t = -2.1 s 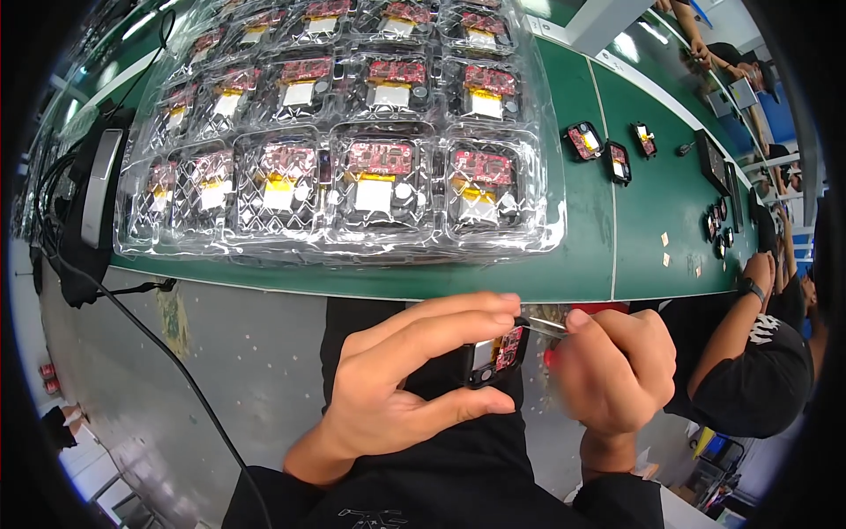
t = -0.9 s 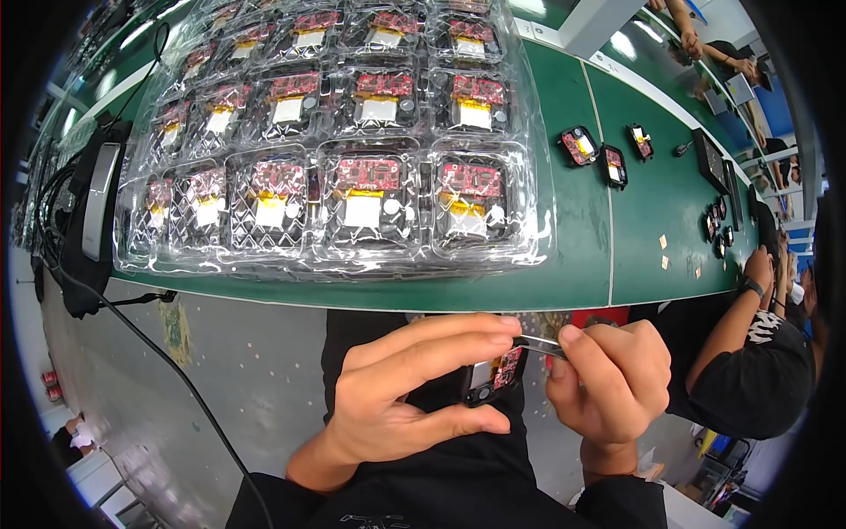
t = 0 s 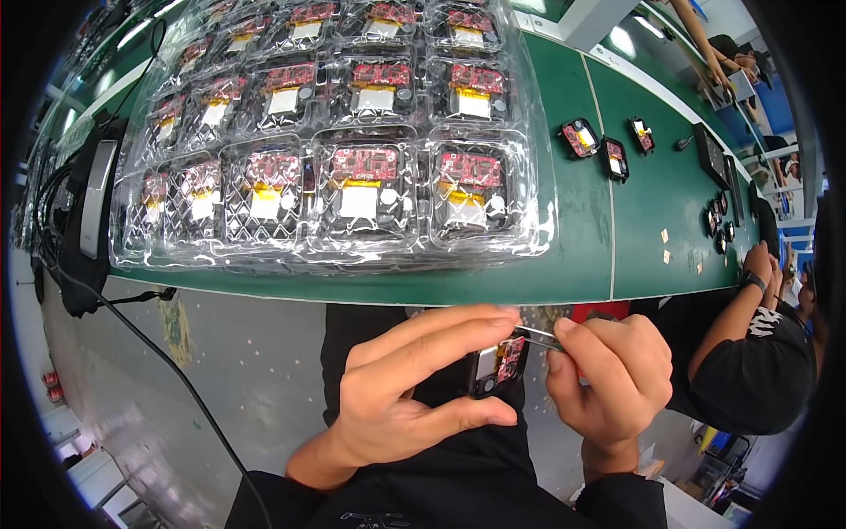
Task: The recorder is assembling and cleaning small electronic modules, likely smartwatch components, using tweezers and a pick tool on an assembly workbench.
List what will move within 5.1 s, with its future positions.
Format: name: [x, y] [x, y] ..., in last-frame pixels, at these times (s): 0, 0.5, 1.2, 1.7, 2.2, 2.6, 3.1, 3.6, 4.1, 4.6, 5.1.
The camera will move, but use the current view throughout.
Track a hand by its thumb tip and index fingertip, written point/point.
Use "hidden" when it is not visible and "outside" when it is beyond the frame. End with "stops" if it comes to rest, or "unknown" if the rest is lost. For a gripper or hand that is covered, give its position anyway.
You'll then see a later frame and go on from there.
black smartwatch module with red circuit board: [498, 364] [498, 361] [492, 355] [496, 371] [493, 393] [482, 377] [483, 384] [483, 365] [490, 361] [487, 351] [478, 355]
metal tweezers: [545, 339] [546, 338] [540, 336] [546, 351] [546, 370] [539, 352] [535, 355] [571, 347] [546, 333] [537, 324] [516, 334]
left hand: [509, 424]/[496, 322] [513, 418]/[502, 312] [505, 411]/[494, 306] [500, 412]/[496, 332] [503, 437]/[491, 378] [497, 457]/[479, 335] [496, 455]/[486, 344] [496, 423]/[482, 327] [507, 418]/[495, 329] [504, 408]/[481, 306] [499, 411]/[477, 304]
right hand: [556, 344]/[564, 324] [557, 348]/[568, 319] [559, 348]/[567, 327] [568, 354]/[572, 338] [558, 371]/[564, 357] [558, 355]/[564, 336] [548, 358]/[562, 338] [542, 355]/[561, 319] [503, 352]/[497, 317] [503, 344]/[504, 300] [525, 340]/[529, 314]

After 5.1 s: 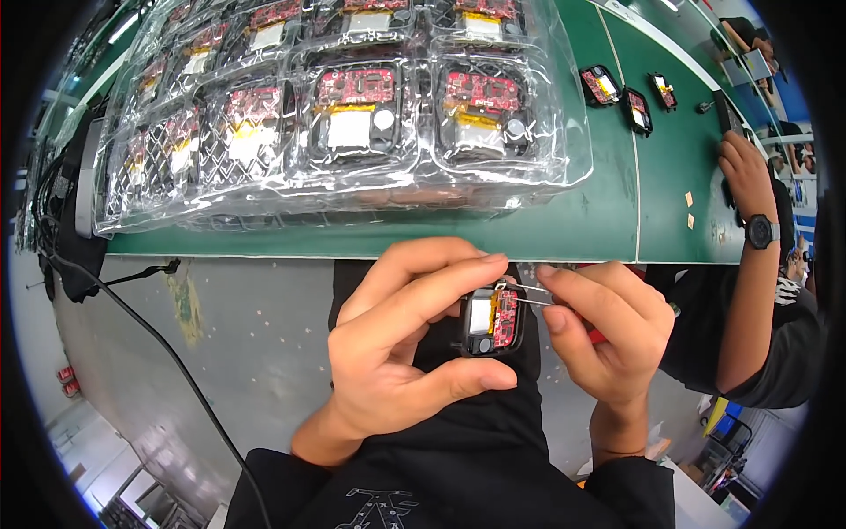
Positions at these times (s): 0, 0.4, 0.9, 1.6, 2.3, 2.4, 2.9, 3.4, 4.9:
black smartwatch module with red circuit board: [492, 317] [494, 318] [491, 334] [487, 331] [464, 322] [469, 318] [466, 320] [461, 317] [443, 378]
metal tweezers: [534, 295] [534, 294] [534, 291] [529, 291] [511, 301] [513, 297] [507, 298] [512, 306] [499, 338]
left hand: [515, 384]/[491, 258] [513, 385]/[499, 262] [510, 402]/[498, 281] [504, 408]/[485, 271] [481, 424]/[454, 253] [486, 423]/[458, 254] [492, 418]/[463, 260] [477, 402]/[450, 258] [462, 438]/[435, 363]
right hand: [544, 302]/[550, 272] [544, 303]/[551, 284] [515, 325]/[506, 301] [514, 326]/[498, 306] [530, 311]/[526, 287] [531, 312]/[526, 288] [519, 312]/[525, 287] [516, 314]/[518, 284] [469, 374]/[450, 330]

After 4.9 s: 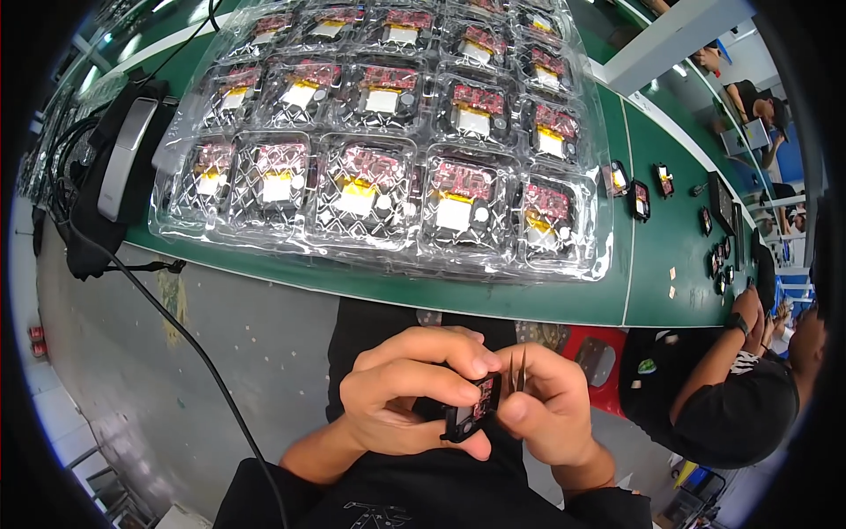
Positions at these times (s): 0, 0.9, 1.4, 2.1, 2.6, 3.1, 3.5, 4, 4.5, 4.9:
black smartwatch module with red circuit board: [473, 406] [548, 205] [537, 214] [549, 208] [544, 207] [536, 202] [569, 187] [526, 201] [530, 199] [552, 196]
metal tweezers: [517, 377] [570, 222] [544, 286] [561, 276] [563, 271] [550, 284] hidden hidden hidden hidden
left hand: [484, 454]/[474, 392] [493, 317]/[503, 277] [455, 286]/[479, 253] [469, 233]/[468, 219] [468, 229]/[459, 216] [458, 233]/[456, 217] [502, 236]/[495, 220] [450, 236]/[455, 223] [459, 238]/[452, 224] [452, 249]/[459, 224]
right hand: [492, 404]/[478, 369] [559, 232]/[576, 199] [535, 287]/[553, 239] [541, 262]/[560, 202] [537, 269]/[552, 201] [539, 261]/[546, 199] [586, 241]/[585, 205] [554, 252]/[550, 231] [546, 269]/[555, 220] [608, 197]/[621, 172]

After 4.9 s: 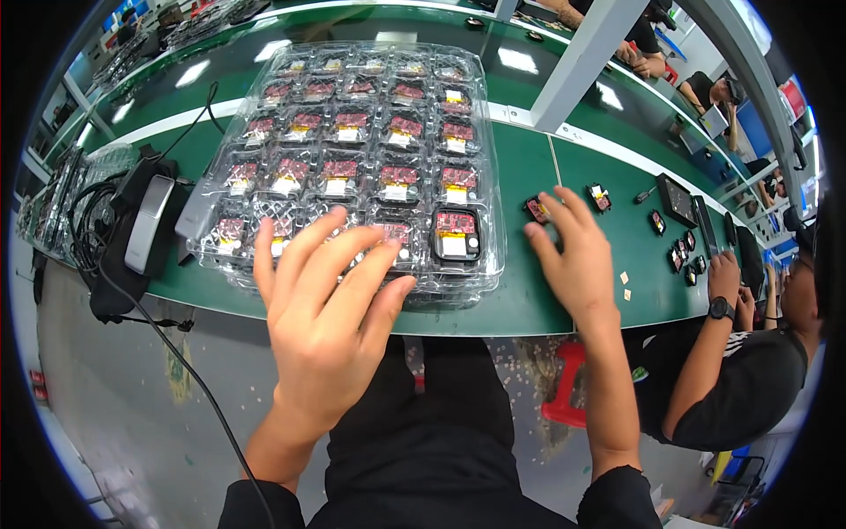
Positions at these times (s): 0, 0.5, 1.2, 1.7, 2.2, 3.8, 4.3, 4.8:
metal tweezers: hidden hidden [496, 369] [476, 355] [471, 357] stops
black smartwatch module with red circuit board: [538, 208] [531, 317] [444, 364] [447, 365] hidden [436, 371] [443, 375] [446, 374]
left hand: [393, 280]/[390, 260] [480, 390]/[481, 362] [432, 403]/[439, 330] [447, 401]/[442, 332] unknown
right hand: [539, 223]/[549, 200] [514, 351]/[539, 282] [485, 380]/[480, 349] [487, 360]/[488, 344] [486, 361]/[481, 346] stops

